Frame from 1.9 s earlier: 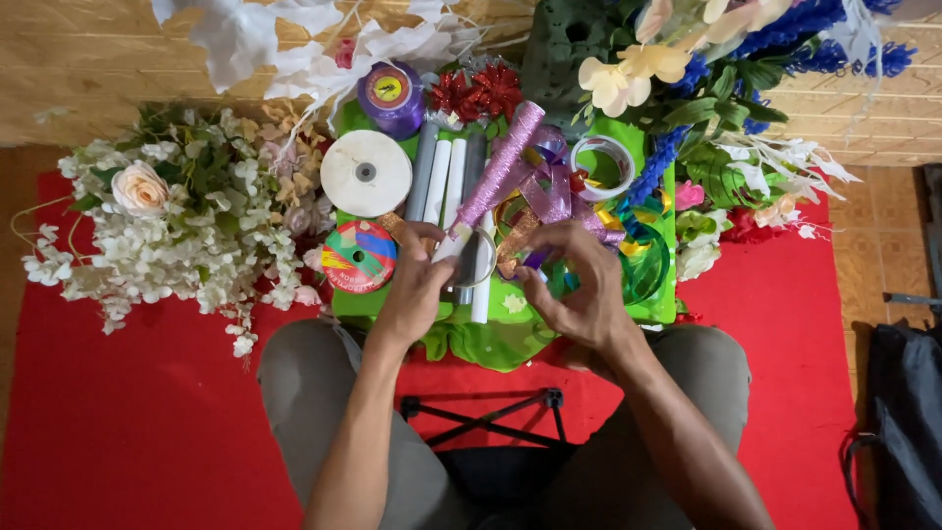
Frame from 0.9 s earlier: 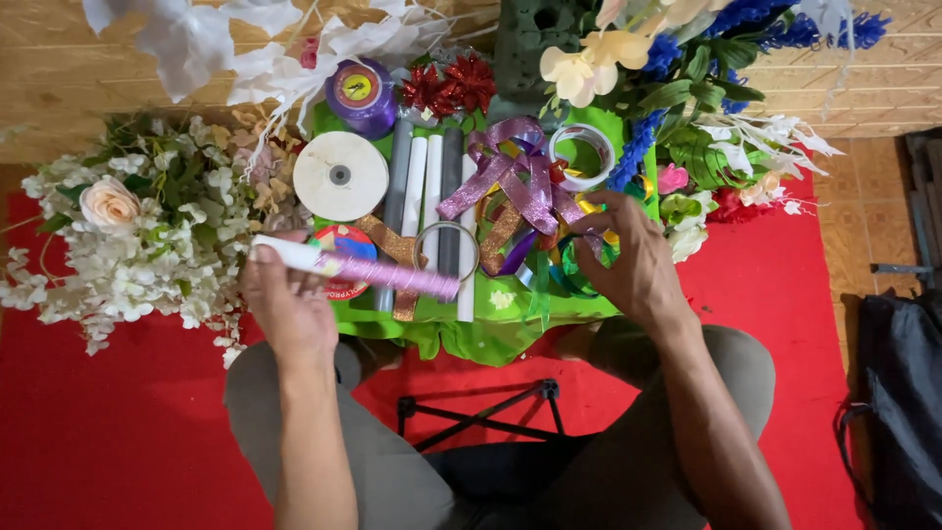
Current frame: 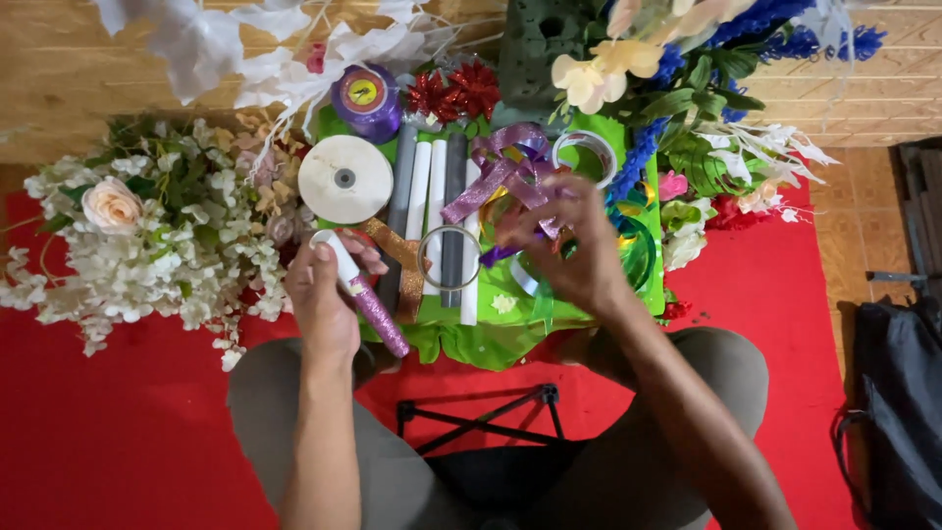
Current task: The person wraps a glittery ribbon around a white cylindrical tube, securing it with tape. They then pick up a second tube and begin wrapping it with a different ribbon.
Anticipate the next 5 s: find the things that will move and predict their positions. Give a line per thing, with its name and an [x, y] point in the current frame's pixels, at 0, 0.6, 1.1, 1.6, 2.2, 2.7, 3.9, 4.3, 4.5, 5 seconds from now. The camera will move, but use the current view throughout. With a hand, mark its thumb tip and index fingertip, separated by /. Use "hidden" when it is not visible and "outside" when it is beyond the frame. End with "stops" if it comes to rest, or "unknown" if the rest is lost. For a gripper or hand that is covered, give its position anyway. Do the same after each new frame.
white tube wrapped in pink glitter ribbon: [362, 294] [385, 320] [446, 368] [468, 408] [449, 375] [485, 375] [477, 400] [491, 394] [496, 370] [491, 356]
copper glitter ribbon strip: [512, 224] [495, 224] [536, 318] [532, 391] [541, 386] [498, 334] [541, 332] [543, 338] stops
small piece of beige tape: hidden [615, 111] [680, 282] [679, 363] [678, 423] [583, 341] [599, 300] [597, 299] [593, 308] [622, 326]
left hand: [319, 245]/[357, 251] [375, 256]/[395, 263] [438, 300]/[474, 290] [449, 286]/[534, 309] [472, 307]/[476, 273] [536, 365]/[530, 382] [519, 340]/[539, 321] [527, 352]/[551, 323] [533, 354]/[549, 327] [527, 347]/[522, 321]
right hand: [509, 234]/[528, 204] [526, 212]/[615, 120] [578, 331]/[637, 259] [573, 426]/[614, 379] [644, 467]/[659, 425] [541, 368]/[580, 334] [552, 351]/[590, 307] [547, 352]/[590, 308] [549, 355]/[587, 313] [626, 330]/[626, 330]

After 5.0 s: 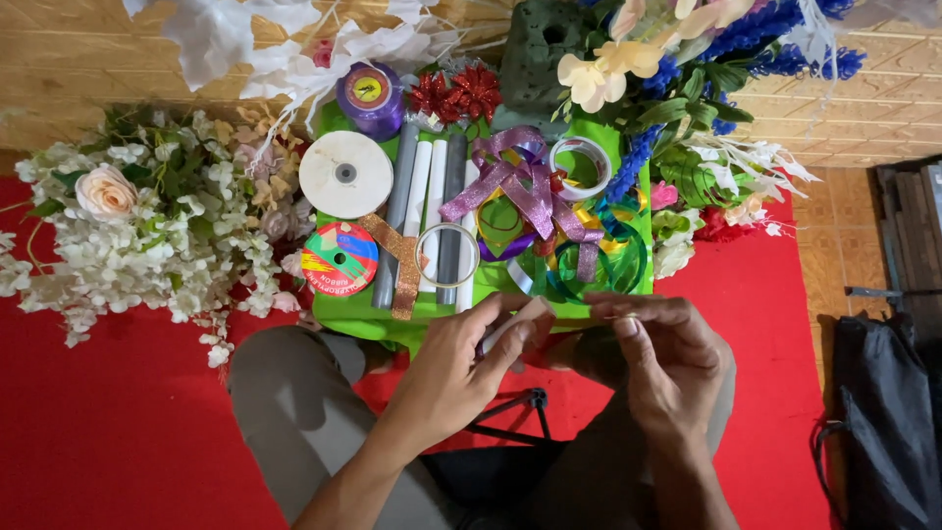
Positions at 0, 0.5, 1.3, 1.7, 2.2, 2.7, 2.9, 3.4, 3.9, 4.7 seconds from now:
white tube wrapped in pink glitter ribbon: [490, 344] [492, 346] [458, 374] stops
small piece of beige tape: [618, 317] [622, 328] [553, 327] [554, 323] [552, 322] [551, 324] [546, 324] [542, 318] hidden hidden
left hand: [526, 334]/[520, 313] [528, 340]/[538, 314] [537, 334]/[535, 308] [537, 333]/[533, 306] [535, 335]/[531, 306] [533, 332]/[528, 308] [528, 328]/[528, 331] [526, 331]/[529, 304] [530, 332]/[527, 295] [518, 351]/[530, 305]
right hand: [622, 320]/[622, 320] [625, 334]/[628, 334] [560, 334]/[585, 300] [563, 326]/[586, 296] [560, 324]/[571, 294] [559, 324]/[570, 293] [557, 327]/[566, 294] [551, 328]/[569, 291] [542, 308]/[547, 302] [559, 326]/[548, 318]

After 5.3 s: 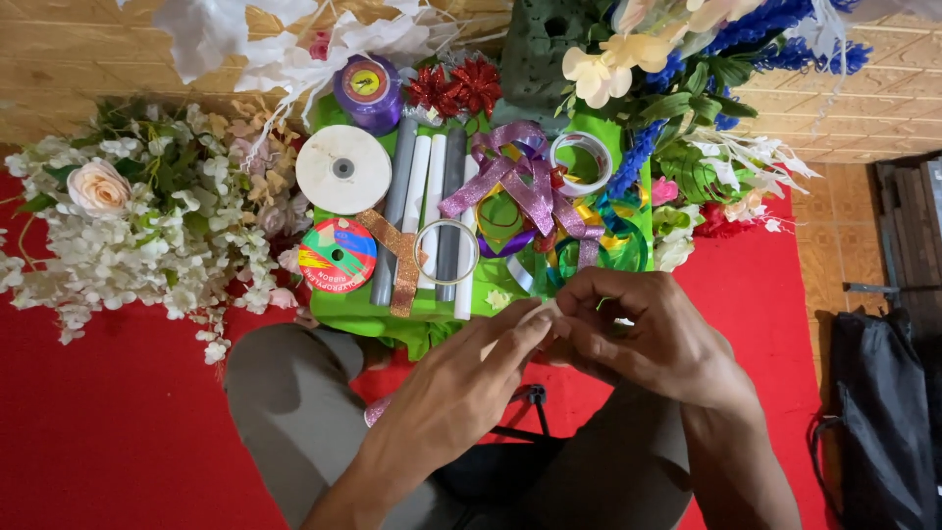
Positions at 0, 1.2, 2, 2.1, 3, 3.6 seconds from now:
white tube wrapped in pink glitter ribbon: [461, 364] [464, 366] [485, 350] stops
left hand: [517, 359]/[547, 320] [515, 358]/[545, 310] [521, 343]/[532, 308] [519, 344]/[530, 315] [528, 349]/[522, 338] [521, 349]/[521, 327]
right hand: [559, 332]/[560, 329] [552, 329]/[543, 319] [558, 336]/[532, 321] [545, 339]/[535, 324] [545, 338]/[540, 329] [536, 362]/[554, 297]

